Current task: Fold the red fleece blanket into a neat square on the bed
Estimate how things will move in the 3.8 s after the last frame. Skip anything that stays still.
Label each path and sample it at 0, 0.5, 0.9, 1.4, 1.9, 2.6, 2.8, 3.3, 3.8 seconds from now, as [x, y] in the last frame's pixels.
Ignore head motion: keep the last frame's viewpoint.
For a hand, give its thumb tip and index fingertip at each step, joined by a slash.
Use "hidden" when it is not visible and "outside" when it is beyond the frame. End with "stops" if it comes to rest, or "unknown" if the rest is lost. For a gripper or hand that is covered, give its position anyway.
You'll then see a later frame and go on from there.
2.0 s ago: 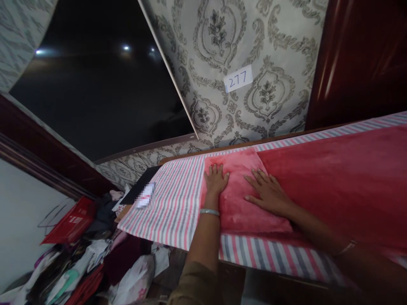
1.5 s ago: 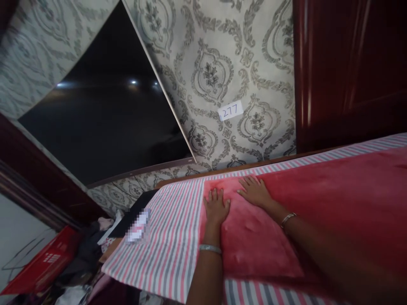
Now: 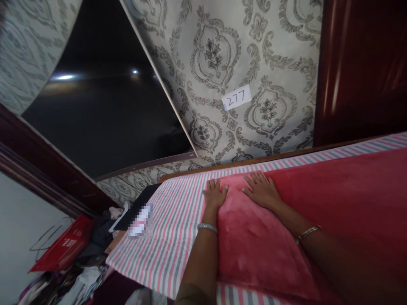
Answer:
right hand: [242, 188]/[245, 177] [242, 187]/[244, 177] [243, 186]/[245, 175] [247, 228]/[248, 203] [247, 228]/[248, 203] [260, 257]/[256, 223] [260, 255]/[255, 222] [284, 276]/[273, 238] [315, 294]/[297, 255]

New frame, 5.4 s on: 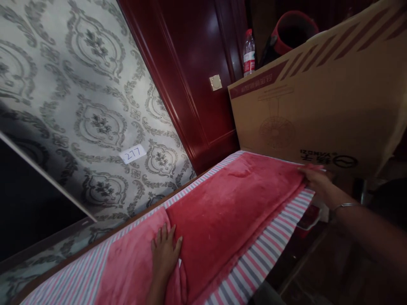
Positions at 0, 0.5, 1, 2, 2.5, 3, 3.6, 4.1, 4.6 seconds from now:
red fleece blanket: hidden hidden [216, 218] [204, 244] [204, 238] [197, 243] [199, 246] [198, 243] [193, 249]
left hand: [177, 239]/[173, 227] [177, 239]/[173, 227] [177, 239]/[173, 228] [183, 236]/[181, 224] [200, 194]/[192, 192] unknown

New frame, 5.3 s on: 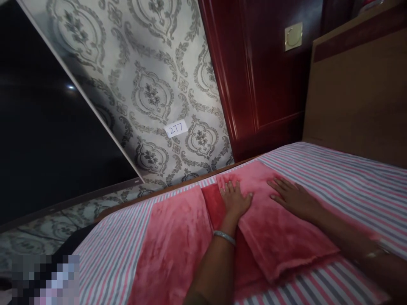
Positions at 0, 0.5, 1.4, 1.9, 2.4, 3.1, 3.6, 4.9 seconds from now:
left hand: [252, 193]/[237, 182] [240, 190]/[230, 183] unknown
right hand: [269, 195]/[266, 182] [254, 171]/[253, 163] [250, 172]/[250, 166] [250, 172]/[250, 166] [250, 172]/[250, 166] [250, 172]/[251, 166] [268, 184]/[265, 174] [288, 211]/[282, 193]

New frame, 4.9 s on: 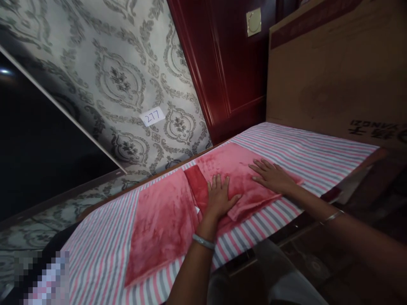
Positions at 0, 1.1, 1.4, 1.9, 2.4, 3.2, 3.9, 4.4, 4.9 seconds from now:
left hand: [240, 195]/[228, 177] [241, 214]/[241, 203] [231, 204]/[234, 202] [230, 200]/[231, 208] [230, 201]/[232, 207] [235, 214]/[240, 205] [212, 158]/[213, 156] [216, 148]/[213, 152] [217, 149]/[215, 152]
right hand: [251, 177]/[248, 165] [262, 200]/[253, 184] [265, 194]/[254, 188] [269, 201]/[260, 198] [265, 194]/[258, 194] [269, 199]/[263, 199] [270, 202]/[264, 200] [273, 206]/[264, 203] [275, 206]/[267, 204]

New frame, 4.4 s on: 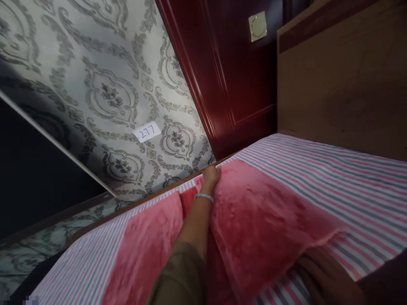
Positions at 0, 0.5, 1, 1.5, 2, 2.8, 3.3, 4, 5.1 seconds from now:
red fleece blanket: [210, 241] [211, 240] [207, 242] [203, 246] [205, 241] [205, 242] [205, 241] [204, 242] [207, 237]
left hand: [219, 167]/[216, 171] [220, 167]/[219, 170] [209, 176]/[207, 175] [289, 279]/[289, 237] [262, 256]/[265, 249] [262, 267]/[265, 255] [258, 269]/[268, 261] [255, 267]/[263, 262] [261, 267]/[271, 259]
right hand: [302, 268]/[287, 259] [307, 272]/[293, 264] [303, 264]/[290, 260] [302, 258]/[286, 250] [322, 231]/[304, 224] [325, 228]/[315, 219] [321, 221]/[316, 212] [336, 222]/[333, 214] [336, 223]/[329, 218]

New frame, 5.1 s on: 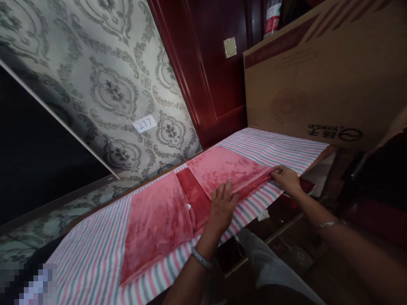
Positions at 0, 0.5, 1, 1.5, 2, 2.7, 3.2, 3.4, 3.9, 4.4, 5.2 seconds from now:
red fleece blanket: [198, 199] [198, 199] [197, 198] [197, 199] [195, 198] [196, 197] [198, 195] [197, 193] [201, 191] [202, 190] [198, 196]
left hand: [232, 201]/[237, 195] [234, 202]/[238, 199] [233, 203]/[234, 203] [234, 207]/[236, 204] [223, 180]/[231, 179] [216, 164]/[219, 164] [205, 156]/[205, 157] [212, 150]/[212, 150] [219, 146]/[219, 147] [216, 144]/[215, 145] [243, 200]/[241, 187]
right hand: [272, 173]/[269, 172] [268, 174]/[268, 172] [267, 174]/[267, 171] [269, 176]/[269, 173] [269, 176]/[267, 173] [270, 177]/[267, 174] [270, 179]/[269, 177] [270, 180]/[269, 177] [271, 178]/[270, 176] [272, 177]/[270, 176] [260, 179]/[258, 178]

